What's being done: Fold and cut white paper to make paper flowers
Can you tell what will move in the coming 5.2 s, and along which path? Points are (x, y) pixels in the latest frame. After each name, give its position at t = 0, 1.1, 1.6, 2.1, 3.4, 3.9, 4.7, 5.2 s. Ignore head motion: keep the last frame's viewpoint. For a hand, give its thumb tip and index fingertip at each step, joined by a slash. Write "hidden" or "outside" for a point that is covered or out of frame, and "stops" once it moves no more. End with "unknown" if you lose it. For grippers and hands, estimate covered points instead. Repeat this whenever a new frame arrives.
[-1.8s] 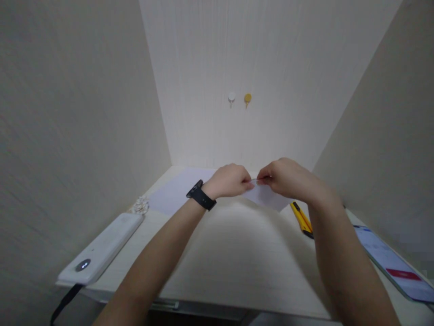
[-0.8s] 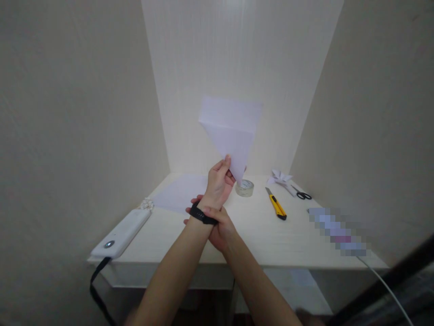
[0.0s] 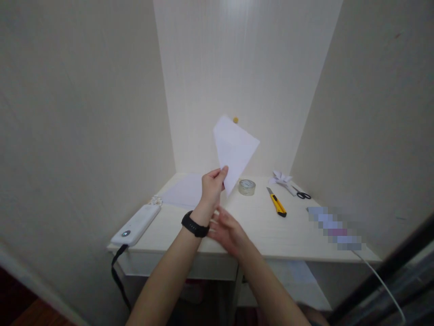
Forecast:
folded white paper sheet: (234, 149) hidden (245, 202) (237, 186) (240, 203) (242, 204) (243, 208) (227, 194)
right hand: (221, 210)/(213, 206) (215, 223)/(209, 210) (197, 255)/(186, 249) unknown

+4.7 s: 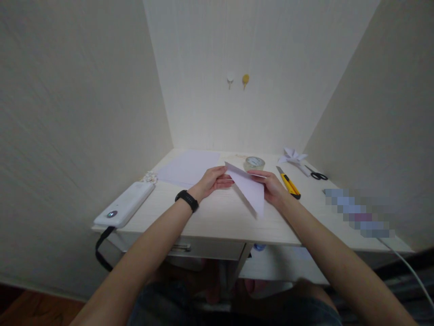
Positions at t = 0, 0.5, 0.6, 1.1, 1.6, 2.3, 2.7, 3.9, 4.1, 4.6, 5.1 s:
folded white paper sheet: (249, 187) (231, 172) (225, 166) (232, 169) (234, 171) (234, 171) (233, 179) (231, 183) (231, 184) (232, 188) (228, 184)
left hand: (228, 169)/(231, 169) (230, 163)/(227, 167) (224, 158)/(221, 163) (230, 165)/(230, 169) (229, 169)/(232, 168) (228, 168)/(231, 166) (238, 173)/(232, 177) (237, 171)/(228, 174) (238, 171)/(232, 174) (240, 177)/(235, 175) (235, 173)/(223, 175)
right hand: (250, 180)/(247, 172) (247, 188)/(233, 173) (246, 187)/(235, 170) (241, 160)/(236, 153) (241, 169)/(239, 164) (243, 164)/(242, 162) (241, 165)/(243, 165) (238, 165)/(238, 170) (238, 164)/(239, 170) (240, 162)/(242, 169) (233, 169)/(237, 176)

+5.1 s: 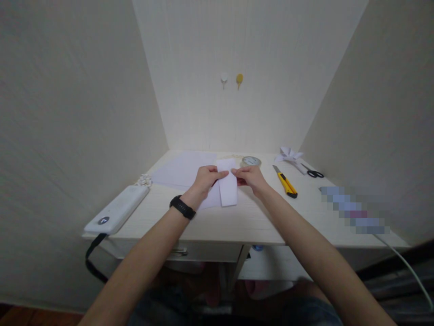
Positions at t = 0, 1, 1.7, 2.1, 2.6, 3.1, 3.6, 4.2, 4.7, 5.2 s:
folded white paper sheet: (225, 186) (222, 184) (222, 183) (220, 183) (219, 185) (218, 186) (218, 187) (219, 187) (237, 192) (237, 198)
left hand: (231, 174)/(220, 176) (228, 171)/(215, 174) (226, 169)/(214, 173) (223, 167)/(213, 170) (224, 171)/(215, 174) (222, 172)/(217, 173) (221, 173)/(217, 173) (222, 173)/(216, 174) (224, 172)/(222, 173) unknown
right hand: (229, 170)/(234, 177) (226, 173)/(232, 182) (226, 177)/(232, 185) (226, 179)/(234, 187) (227, 183)/(235, 188) (228, 189)/(235, 191) (231, 193)/(239, 190) (231, 191)/(230, 187) (233, 178)/(233, 177) (236, 182)/(235, 182)

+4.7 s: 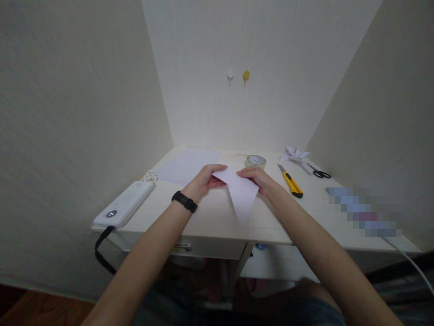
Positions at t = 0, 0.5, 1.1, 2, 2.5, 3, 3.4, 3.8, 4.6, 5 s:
folded white paper sheet: (241, 190) (241, 195) (236, 175) (250, 186) (258, 177) (240, 198) (242, 205) (238, 205) (251, 195) (266, 200)
right hand: (237, 176)/(237, 175) (240, 180)/(239, 179) (249, 161)/(249, 162) (251, 172)/(253, 170) (257, 165)/(258, 164) (241, 182)/(242, 181) (241, 190)/(239, 191) (257, 188)/(257, 191) (248, 179)/(254, 182) (258, 183)/(263, 184)

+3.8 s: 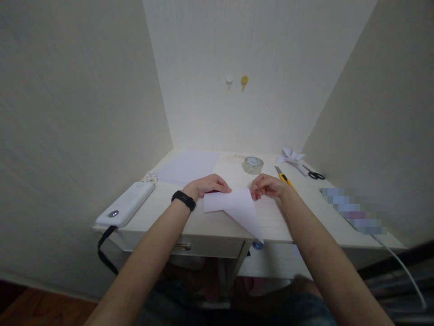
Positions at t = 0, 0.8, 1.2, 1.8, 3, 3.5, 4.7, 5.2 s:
folded white paper sheet: (237, 206) (249, 196) (263, 200) (256, 188) (248, 199) (246, 202) (241, 206) (239, 197)
yellow utility knife: (284, 178) (284, 178) (284, 178) (284, 178) (283, 179) (286, 177) (268, 205) (268, 210)
left hand: (232, 193)/(227, 195) (234, 192)/(232, 193) (235, 188)/(233, 191) (235, 193)/(233, 196) (237, 189)/(231, 192) (246, 201)/(245, 191) (242, 189)/(235, 189) (237, 182)/(228, 186)
right hand: (255, 189)/(254, 192) (246, 180)/(252, 183) (256, 184)/(260, 185) (253, 173)/(257, 174) (278, 181)/(288, 177) (290, 181)/(294, 179) (283, 212)/(274, 204) (284, 215)/(273, 208)

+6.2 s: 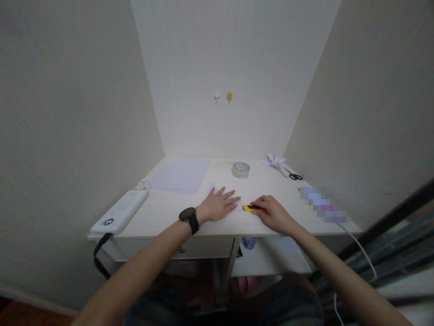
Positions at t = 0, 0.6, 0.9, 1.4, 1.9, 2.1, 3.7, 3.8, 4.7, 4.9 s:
folded white paper sheet: (227, 201) (227, 202) (228, 202) (228, 202) (228, 203) (228, 204) hidden (229, 204) (230, 188) (227, 192)
yellow utility knife: (251, 208) (252, 209) (252, 210) (253, 211) (253, 212) (252, 212) (261, 213) (262, 213) (273, 204) (269, 202)
right hand: (254, 209)/(249, 205) (247, 210)/(245, 206) (246, 211)/(244, 206) (247, 212)/(244, 209) (247, 213)/(243, 209) (247, 212)/(243, 211) (259, 215)/(253, 213) (259, 214)/(253, 212) (267, 202)/(266, 202) (264, 201)/(263, 198)

